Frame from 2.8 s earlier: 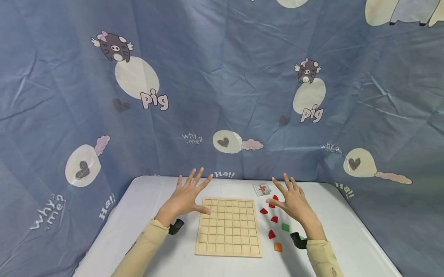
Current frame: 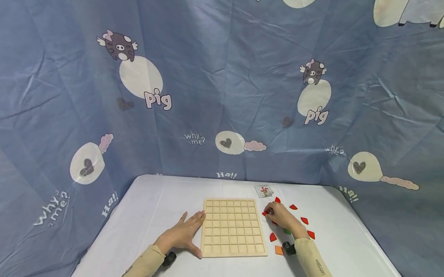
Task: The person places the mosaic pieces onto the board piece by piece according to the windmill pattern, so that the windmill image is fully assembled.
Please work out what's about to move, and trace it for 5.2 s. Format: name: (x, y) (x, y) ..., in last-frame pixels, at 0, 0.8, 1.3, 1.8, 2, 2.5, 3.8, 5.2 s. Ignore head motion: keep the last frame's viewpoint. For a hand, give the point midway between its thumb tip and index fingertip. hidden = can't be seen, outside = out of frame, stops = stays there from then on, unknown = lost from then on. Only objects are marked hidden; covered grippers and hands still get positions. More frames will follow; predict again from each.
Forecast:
red quarter-circle mosaic piece: (265, 214) (267, 212) (267, 213) (267, 214) (267, 214) (267, 214) (246, 201) (231, 207)
right hand: (260, 214) (261, 213) (262, 213) (265, 209) (264, 210) (262, 214) (241, 202) (227, 207)

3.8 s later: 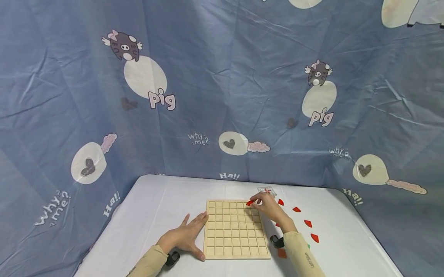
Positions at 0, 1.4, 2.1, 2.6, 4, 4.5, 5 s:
red quarter-circle mosaic piece: (250, 203) (235, 209) stops
right hand: (245, 204) (230, 209) (229, 211) (229, 212) (230, 211) (233, 210) (251, 206)

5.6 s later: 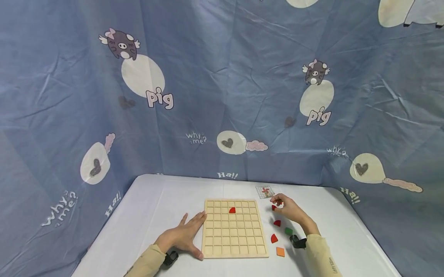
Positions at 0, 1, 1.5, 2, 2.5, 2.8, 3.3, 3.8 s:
right hand: (268, 205) (272, 224) (271, 221) (270, 219) (270, 214) (271, 220) stops

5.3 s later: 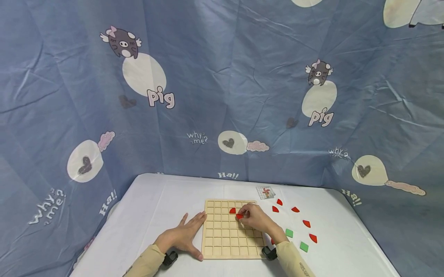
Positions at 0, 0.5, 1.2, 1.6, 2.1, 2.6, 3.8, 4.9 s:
right hand: (235, 218) (229, 220) (229, 217) (228, 217) (228, 217) (228, 217) (264, 206) (270, 209)

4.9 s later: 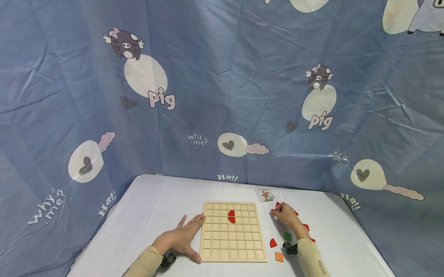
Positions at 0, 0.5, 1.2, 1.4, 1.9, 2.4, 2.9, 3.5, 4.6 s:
red quarter-circle mosaic piece: (273, 211) (274, 210) (276, 214) (275, 215) (275, 216) (274, 215) (267, 215) (252, 217) (240, 218)
right hand: (270, 212) (270, 212) (271, 216) (270, 217) (271, 216) (271, 216) (263, 216) (249, 217) (236, 219)

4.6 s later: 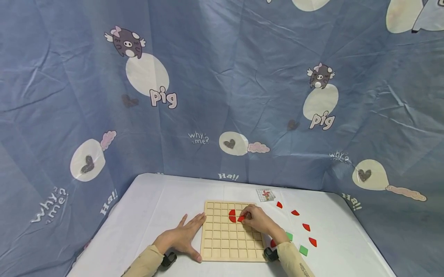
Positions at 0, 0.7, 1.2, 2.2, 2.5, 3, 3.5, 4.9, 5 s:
right hand: (237, 219) (235, 220) (235, 220) (240, 215) (246, 213) (262, 210) (273, 202) stops

